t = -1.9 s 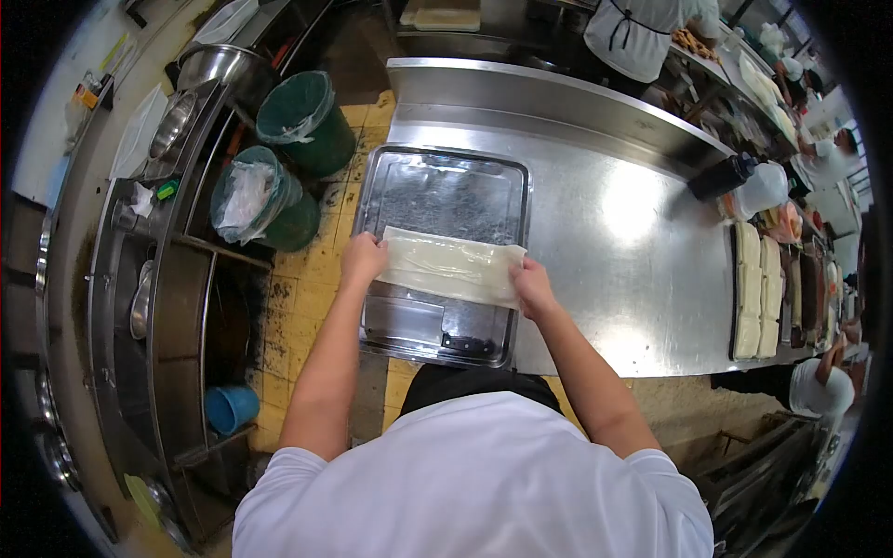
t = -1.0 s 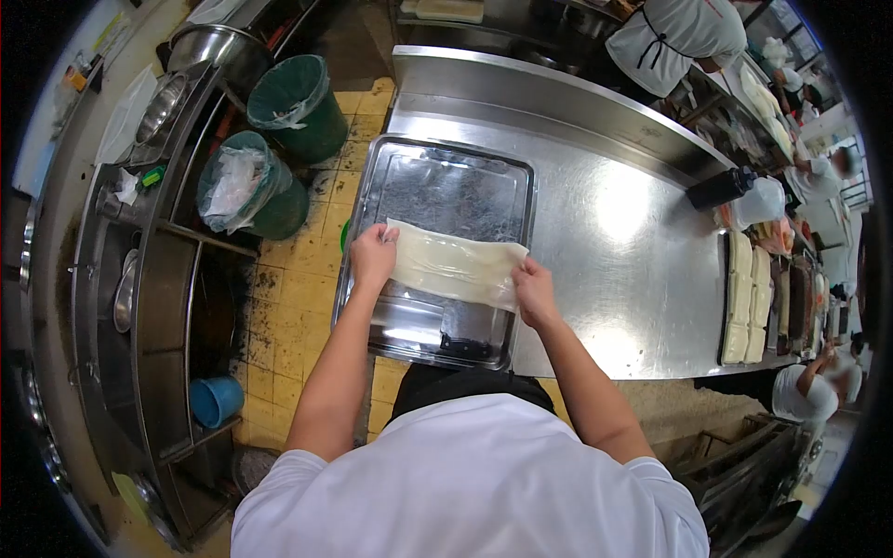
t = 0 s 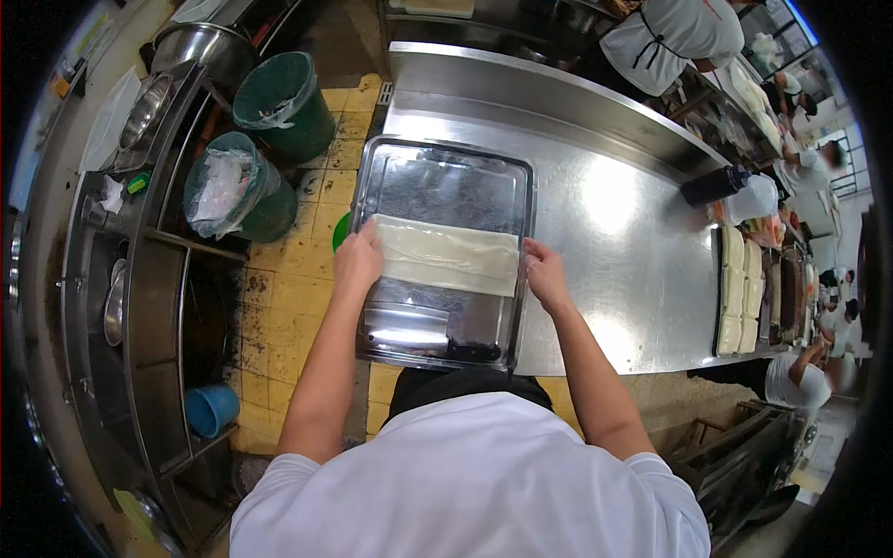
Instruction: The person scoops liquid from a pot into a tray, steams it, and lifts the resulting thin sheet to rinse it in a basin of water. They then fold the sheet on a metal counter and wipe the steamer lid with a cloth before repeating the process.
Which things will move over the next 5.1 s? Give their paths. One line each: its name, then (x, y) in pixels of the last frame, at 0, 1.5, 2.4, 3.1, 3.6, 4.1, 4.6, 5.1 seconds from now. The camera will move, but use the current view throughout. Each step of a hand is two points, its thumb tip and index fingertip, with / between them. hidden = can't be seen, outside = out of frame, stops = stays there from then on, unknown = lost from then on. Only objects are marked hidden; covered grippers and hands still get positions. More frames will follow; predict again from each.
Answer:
folded white rice noodle sheet: (446, 257) (494, 296) hidden hidden hidden hidden hidden hidden
left hand: (376, 241)/(371, 223) (550, 384)/(553, 368) (602, 524)/(605, 520) outside outside outside (629, 555)/outside (656, 482)/(648, 486)
right hand: (527, 258)/(525, 235) (574, 387)/(588, 369) (578, 542)/(580, 541) outside outside outside (598, 553)/(612, 553) (646, 504)/(647, 501)

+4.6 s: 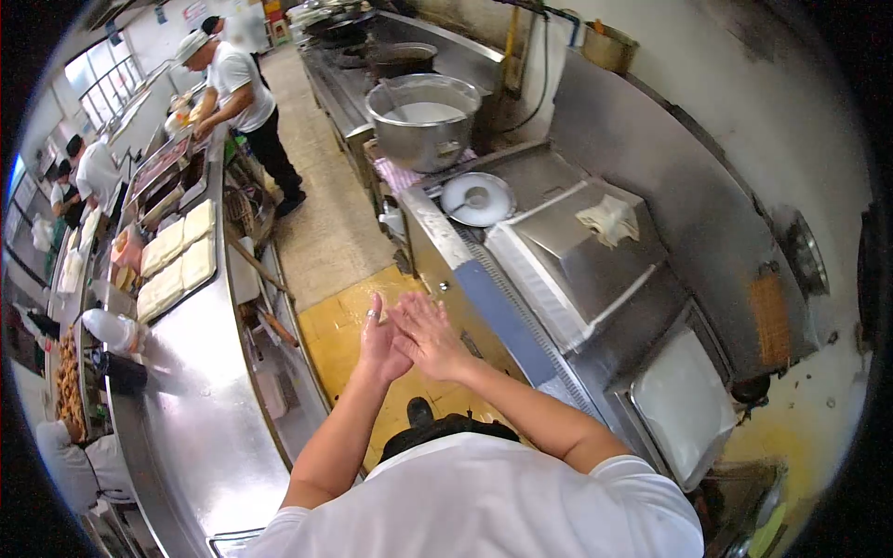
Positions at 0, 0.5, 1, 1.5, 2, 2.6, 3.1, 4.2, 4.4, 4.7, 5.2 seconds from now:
long metal ladle with wooden handle: (395, 103) (395, 103) (395, 103) (395, 103) (431, 93) (415, 128) (448, 132) (454, 127) (446, 122) (429, 132) (446, 126)
left hand: (373, 295)/(417, 293) (304, 305)/(319, 302) (309, 229)/(317, 234) (337, 153)/(345, 159) (345, 125)/(352, 125) (368, 107)/(371, 105) stops
right hand: (396, 342)/(393, 309) (326, 303)/(330, 293) (350, 137)/(353, 137) (364, 65)/(369, 48) (411, 53)/(416, 52) (381, 88)/(389, 87) (420, 119)/(426, 115) (433, 108)/(438, 111) (422, 86)/(429, 86) (409, 116)/(415, 120) (421, 93)/(428, 93)

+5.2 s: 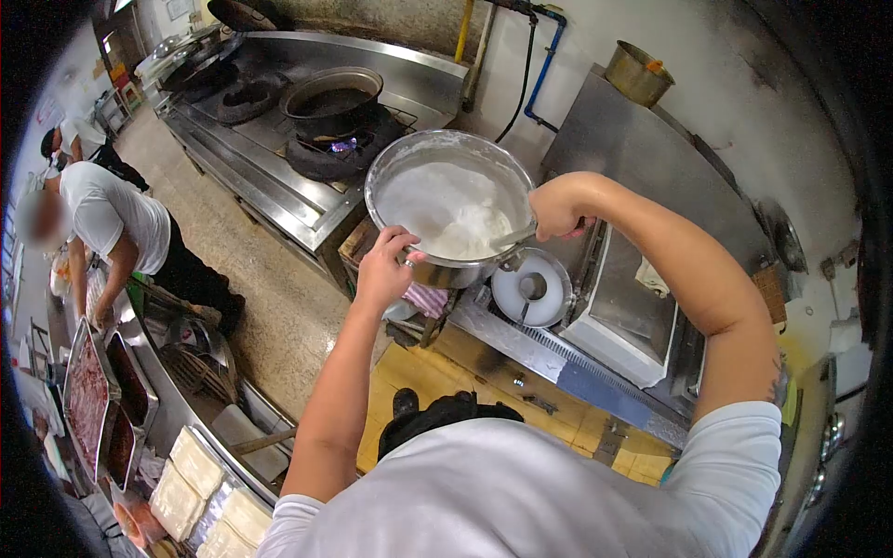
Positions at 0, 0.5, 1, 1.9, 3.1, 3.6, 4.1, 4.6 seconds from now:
long metal ladle with wooden handle: (516, 236) (497, 222) (480, 244) (482, 220) (506, 226) (533, 206) (513, 227) (526, 256)
left hand: (423, 254)/(415, 241) (422, 254)/(415, 241) (423, 253)/(415, 241) (422, 253)/(414, 241) (426, 254)/(420, 239) (445, 260)/(435, 245) stops
right hand: (547, 241)/(561, 241) (533, 265)/(532, 263) (516, 260)/(519, 255) (522, 265)/(523, 264) (547, 277)/(545, 287) (576, 263)/(578, 255) (572, 261)/(568, 260) (595, 261)/(589, 248)

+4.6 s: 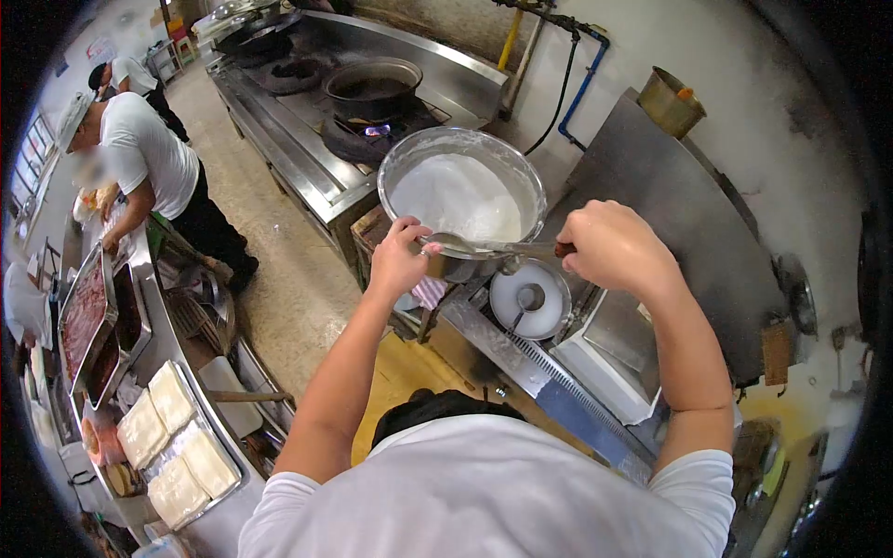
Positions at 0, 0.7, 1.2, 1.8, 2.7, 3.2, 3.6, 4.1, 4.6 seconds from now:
long metal ladle with wooden handle: (508, 248) (502, 220) (485, 243) (510, 227) (514, 226) (539, 252) stops
peaked steel steamer lid: (624, 332) (624, 332) (624, 332) (624, 332) (624, 332) (624, 332) (624, 332) (624, 332) (643, 316)
left hand: (439, 247)/(426, 233) (438, 246)/(425, 234) (438, 247)/(426, 236) (439, 246)/(428, 233) (440, 246)/(430, 232) (492, 290)/(492, 270) (603, 371)/(609, 357) (624, 372)/(623, 362) (572, 379)/(567, 368)
right hand: (576, 264)/(573, 251) (540, 256)/(541, 253) (515, 248)/(532, 260) (538, 275)/(529, 282) (540, 270)/(547, 249) (575, 306)/(587, 280) (655, 354)/(661, 345) (674, 298)/(677, 304) (675, 300)/(679, 302)

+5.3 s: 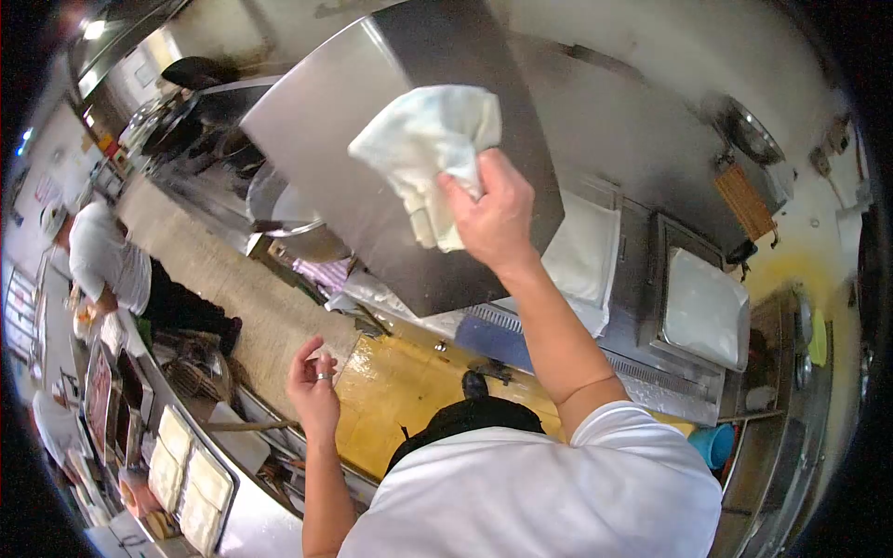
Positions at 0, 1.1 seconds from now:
peaked steel steamer lid: (412, 160) (247, 541)
off-white cloth: (430, 156) outside
left hand: (323, 355)/(318, 340) outside
right hand: (445, 179)/(471, 175) outside/(225, 554)

